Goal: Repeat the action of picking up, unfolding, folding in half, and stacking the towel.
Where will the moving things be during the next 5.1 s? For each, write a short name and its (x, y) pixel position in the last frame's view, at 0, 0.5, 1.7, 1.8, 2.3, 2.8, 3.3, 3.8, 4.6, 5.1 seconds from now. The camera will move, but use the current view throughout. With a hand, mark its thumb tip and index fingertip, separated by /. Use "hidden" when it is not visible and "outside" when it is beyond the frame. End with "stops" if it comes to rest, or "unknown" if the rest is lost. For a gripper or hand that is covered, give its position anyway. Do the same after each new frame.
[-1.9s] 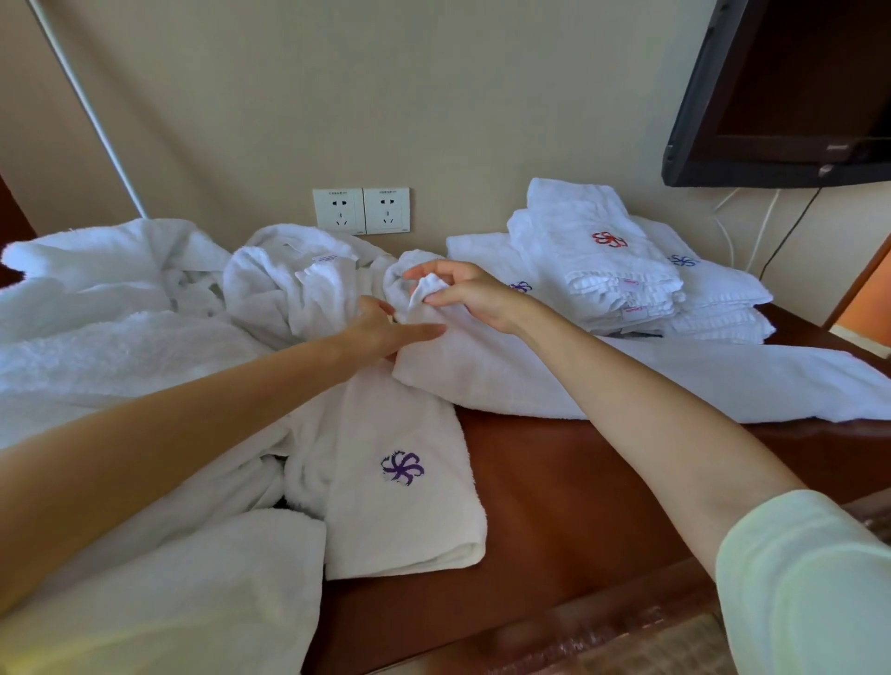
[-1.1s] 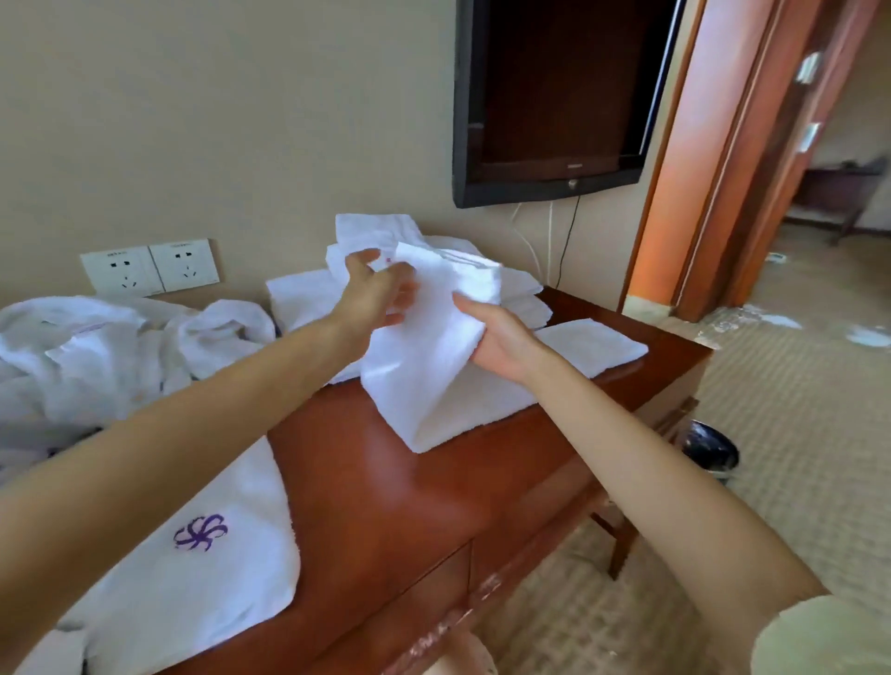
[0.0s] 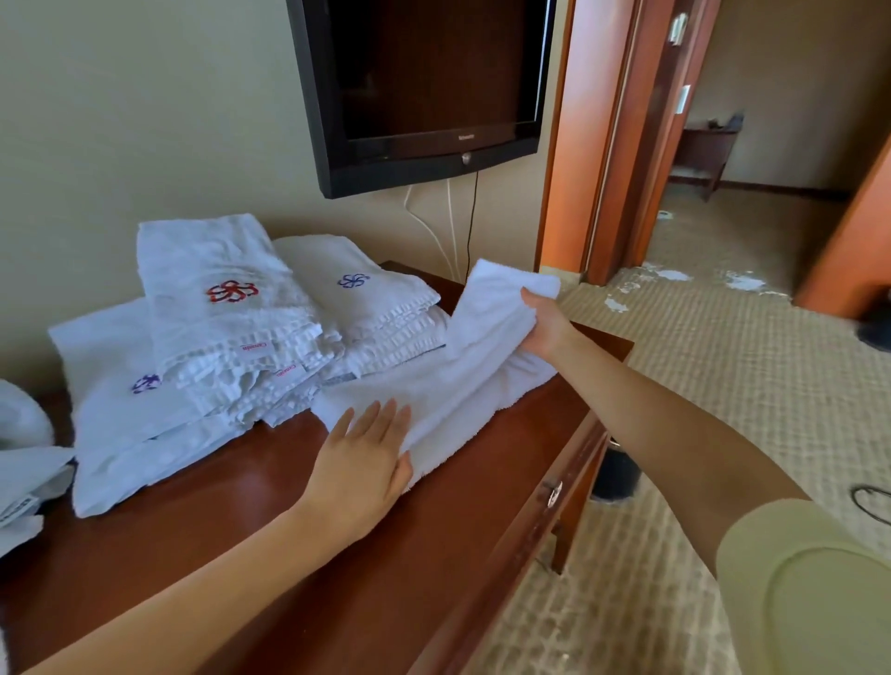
white towel with red flower logo: (448, 379) (446, 400) (214, 403) (229, 413) (229, 245) (264, 280) (231, 286) (190, 281) stops
white towel with purple flower logo: outside outside outside outside outside outside outside outside outside (67, 626)
left hand: (410, 449)/(399, 428) (369, 457)/(398, 410) outside/(164, 435) (75, 576)/(215, 507) (177, 317)/(221, 316) (206, 305)/(223, 299) (183, 333)/(136, 327) (141, 581)/(122, 527) outside outside
right hand: (520, 290)/(506, 304) (446, 353)/(451, 331) (154, 219)/(136, 239) (152, 223)/(141, 243) (143, 104)/(164, 126) (220, 194)/(234, 185) (205, 239)/(218, 199) (189, 412)/(178, 383) outside outside

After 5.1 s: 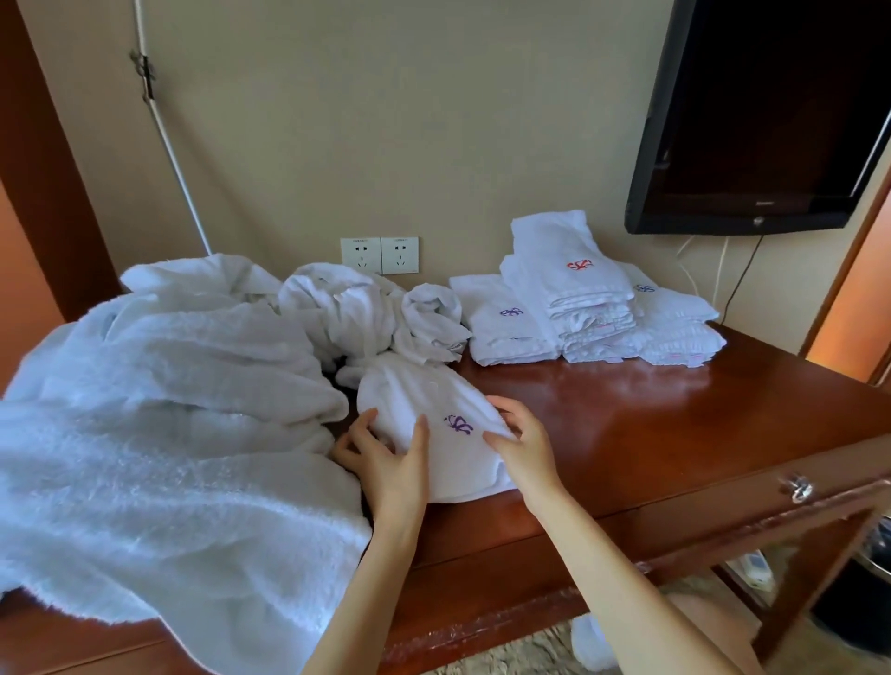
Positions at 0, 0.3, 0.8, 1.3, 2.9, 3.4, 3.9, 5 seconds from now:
white towel with purple flower logo: (434, 425) (458, 421) (564, 418) (553, 430) (563, 346) (556, 313) (570, 312) (610, 356)
left hand: (422, 414)/(379, 411) (462, 380)/(424, 384) (563, 405)/(559, 397) (494, 355)/(498, 367) (541, 276)/(527, 259) (515, 257)/(499, 257) (533, 340)/(531, 341) (523, 366)/(516, 372)
right hand: (490, 440)/(482, 401) (525, 414)/(517, 382) (686, 388)/(672, 374) (557, 350)/(549, 359) (600, 223)/(620, 235) (588, 168)/(593, 129) (598, 156)/(635, 106) (721, 231)/(767, 249)

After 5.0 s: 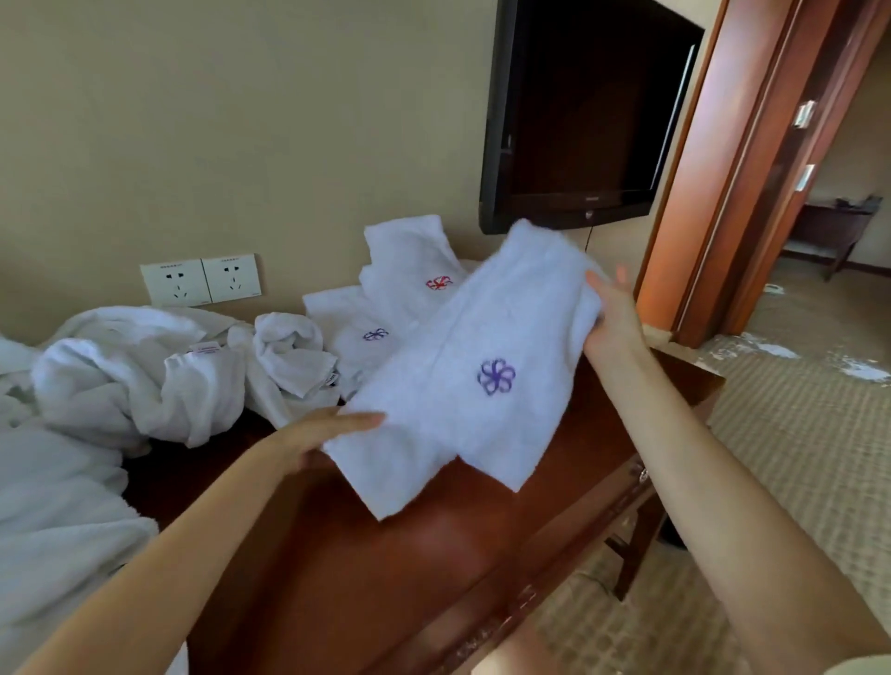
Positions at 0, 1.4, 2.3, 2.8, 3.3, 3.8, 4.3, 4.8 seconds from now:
white towel with purple flower logo: (480, 369) (494, 422) (482, 419) (465, 419) (456, 415) (459, 421) (456, 420) (473, 398)
left hand: (389, 419)/(385, 418) (468, 436)/(445, 421) (434, 440)/(439, 434) (374, 438)/(381, 410) (372, 443)/(330, 401) (371, 449)/(328, 416) (378, 447)/(337, 416) (393, 449)/(341, 391)
right hand: (563, 261)/(602, 267) (522, 432)/(521, 430) (459, 444)/(445, 442) (532, 399)/(509, 396) (548, 361)/(536, 354) (565, 387)/(574, 401) (529, 383)/(553, 385) (529, 334)/(530, 328)

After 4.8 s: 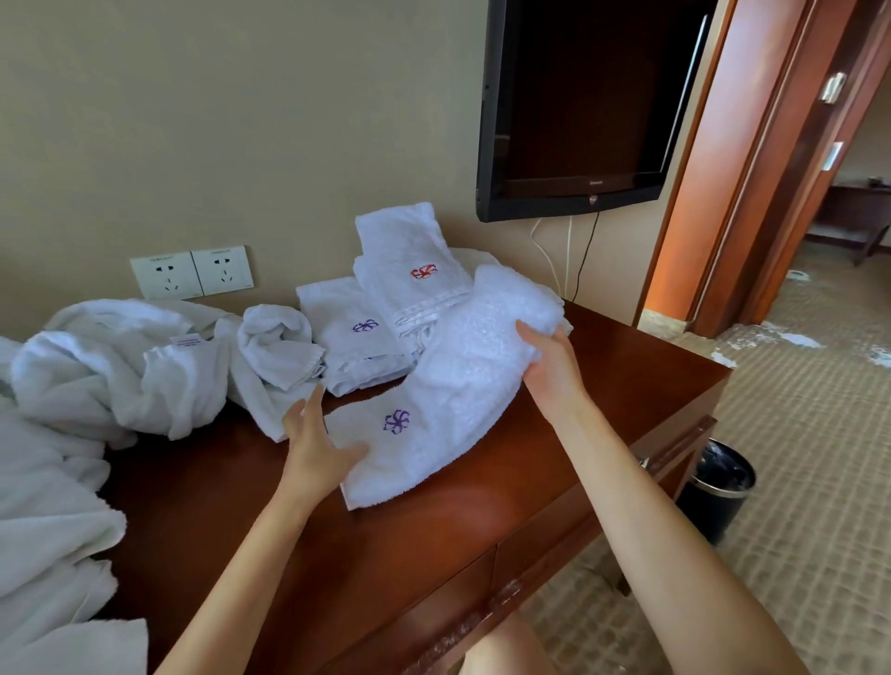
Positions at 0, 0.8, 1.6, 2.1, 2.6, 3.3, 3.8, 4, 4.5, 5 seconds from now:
white towel with purple flower logo: (448, 390) (369, 348) (314, 330) (347, 337) (348, 327) stops
white towel with dark logo and tag: (276, 362) (276, 362) (276, 362) (276, 362) (276, 362) (276, 362) (276, 362) (260, 371) (252, 385) (354, 439)
left hand: (371, 442)/(320, 383) (329, 253)/(327, 240) (269, 227)/(251, 242) (320, 302)/(308, 312) (339, 325)/(338, 309) (242, 493)/(234, 453) (226, 468)/(216, 427) (234, 450)/(219, 408) (234, 453)/(207, 395) (294, 470)/(241, 409)
right hand: (511, 324)/(512, 318) (433, 343)/(415, 332) (352, 362)/(347, 360) (377, 345)/(387, 335) (390, 364)/(398, 359) (262, 483)/(251, 460) (246, 460)/(278, 407) (250, 445)/(266, 407) (275, 433)/(260, 418) (490, 417)/(481, 436)

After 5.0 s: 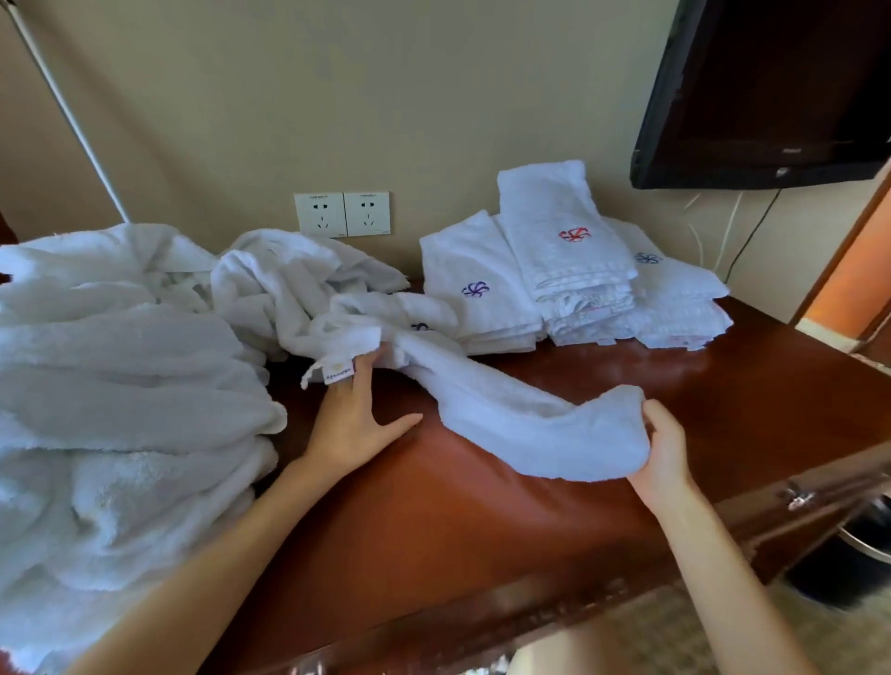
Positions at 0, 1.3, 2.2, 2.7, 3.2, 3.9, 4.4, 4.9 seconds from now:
white towel with dark logo and tag: (480, 397) (586, 411) (563, 434) (539, 447) (516, 450) (528, 434) (528, 434) (530, 427)
left hand: (421, 413)/(382, 347) (464, 425)/(430, 401) (319, 549)/(347, 488) (362, 553)/(367, 488) (607, 418)/(574, 372) (660, 388)/(646, 351) (650, 388)/(676, 345) (640, 404)/(695, 352)
right hand: (632, 405)/(626, 423) (665, 424)/(640, 402) (542, 438)/(503, 420) (558, 453)/(535, 444) (668, 421)/(670, 360) (726, 406)/(790, 378) (741, 346)/(775, 380) (788, 362)/(784, 368)

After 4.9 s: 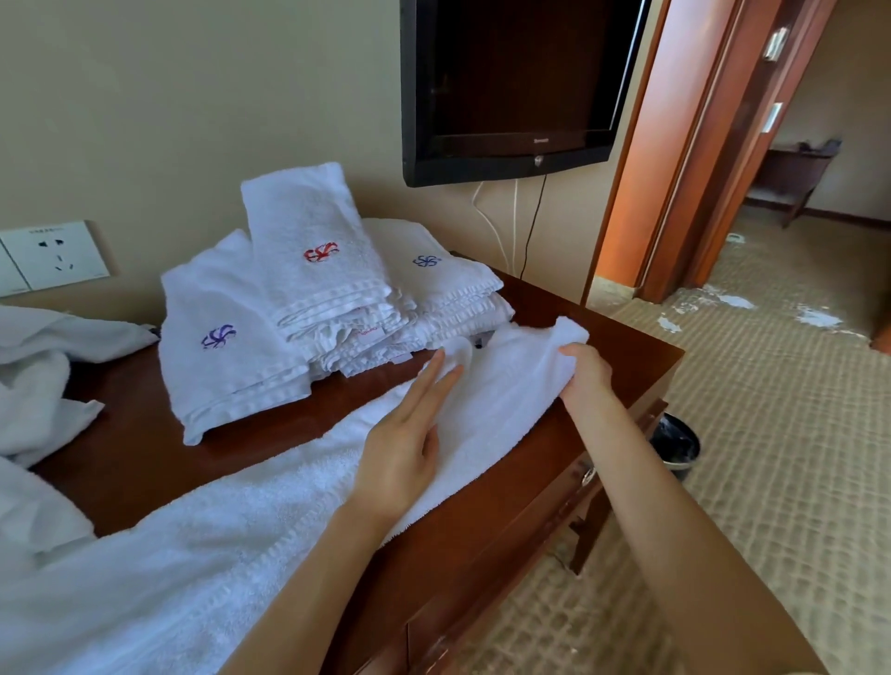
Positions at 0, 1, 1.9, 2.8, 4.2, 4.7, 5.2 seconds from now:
white towel with dark logo and tag: (313, 494) (301, 508) (316, 499) (304, 511) (326, 493) (344, 497) (271, 575)
left hand: (423, 434)/(458, 368) (422, 430)/(417, 421) (457, 434)/(463, 424) (461, 457)/(425, 394) (497, 457)/(487, 409) (345, 507)/(325, 440) outside/(69, 582)
right hand: (555, 345)/(557, 349) (435, 371)/(459, 358) (556, 353)/(566, 355) (458, 383)/(447, 366) (582, 362)/(592, 370) (558, 339)/(561, 359) (334, 438)/(326, 477)

